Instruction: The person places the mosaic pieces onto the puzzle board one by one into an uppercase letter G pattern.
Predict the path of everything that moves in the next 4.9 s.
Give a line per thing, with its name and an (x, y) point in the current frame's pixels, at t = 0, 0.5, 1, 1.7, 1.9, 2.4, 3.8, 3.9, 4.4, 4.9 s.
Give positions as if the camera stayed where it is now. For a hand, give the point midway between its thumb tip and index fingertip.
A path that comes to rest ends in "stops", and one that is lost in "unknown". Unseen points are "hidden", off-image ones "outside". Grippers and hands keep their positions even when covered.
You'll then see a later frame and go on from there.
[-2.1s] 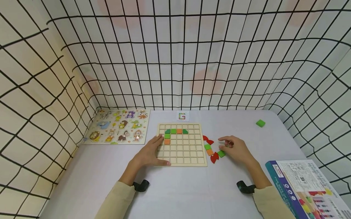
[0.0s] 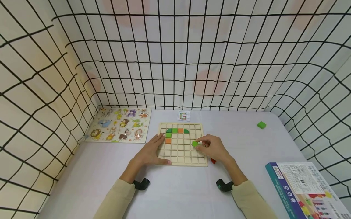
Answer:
light green square tile: (195, 144) (178, 145) (169, 145) stops
right hand: (198, 145) (180, 146) (172, 146) (171, 145) (172, 146) (179, 144) (216, 142) (217, 142) (219, 141) (219, 141)

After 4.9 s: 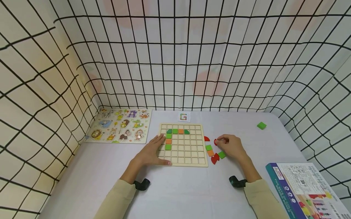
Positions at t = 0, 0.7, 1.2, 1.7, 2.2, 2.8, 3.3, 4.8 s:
red quarter-circle tile: (216, 142) (216, 141) (204, 140) (183, 146) (172, 150) (169, 151) stops
right hand: (219, 141) (219, 142) (207, 142) (186, 147) (175, 152) (172, 153) (172, 152) (222, 151)

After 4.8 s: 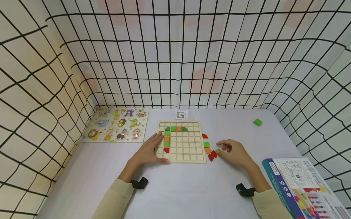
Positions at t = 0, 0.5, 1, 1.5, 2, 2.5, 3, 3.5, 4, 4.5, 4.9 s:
light green square tile: (218, 151) (219, 152) (218, 147) (207, 145) (194, 145) (183, 147) (175, 149) stops
right hand: (219, 149) (221, 151) (221, 148) (211, 146) (197, 146) (186, 148) (178, 150) (176, 151) (176, 151) (183, 148) (196, 146)

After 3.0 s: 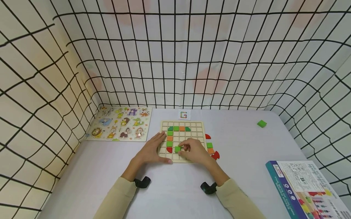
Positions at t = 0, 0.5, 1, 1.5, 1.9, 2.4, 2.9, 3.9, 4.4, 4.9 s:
orange square tile: (211, 151) (211, 151) (211, 151) (211, 151) (211, 152) (210, 152) (217, 147) (217, 145) (210, 144) (202, 145)
right hand: (181, 150) (179, 150) (179, 151) (186, 148) (199, 147) (212, 148) (220, 145) (221, 145) (214, 145) (205, 146)

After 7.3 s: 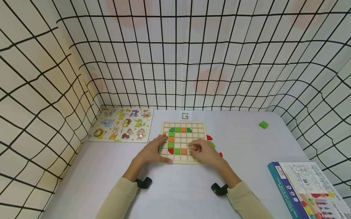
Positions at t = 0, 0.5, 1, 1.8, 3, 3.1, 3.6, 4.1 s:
red quarter-circle tile: (221, 155) (221, 155) (221, 155) (220, 155) (219, 149) (218, 149) (209, 146) (200, 148)
right hand: (191, 149) (202, 147) (213, 144) (221, 155) (220, 150) (219, 150) (211, 148) (201, 149)

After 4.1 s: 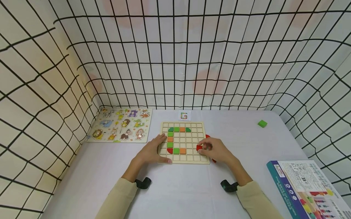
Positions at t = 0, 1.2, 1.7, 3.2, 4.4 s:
red quarter-circle tile: (199, 147) (190, 150) stops
right hand: (201, 149) (192, 151) (191, 151) (213, 146) (216, 145)

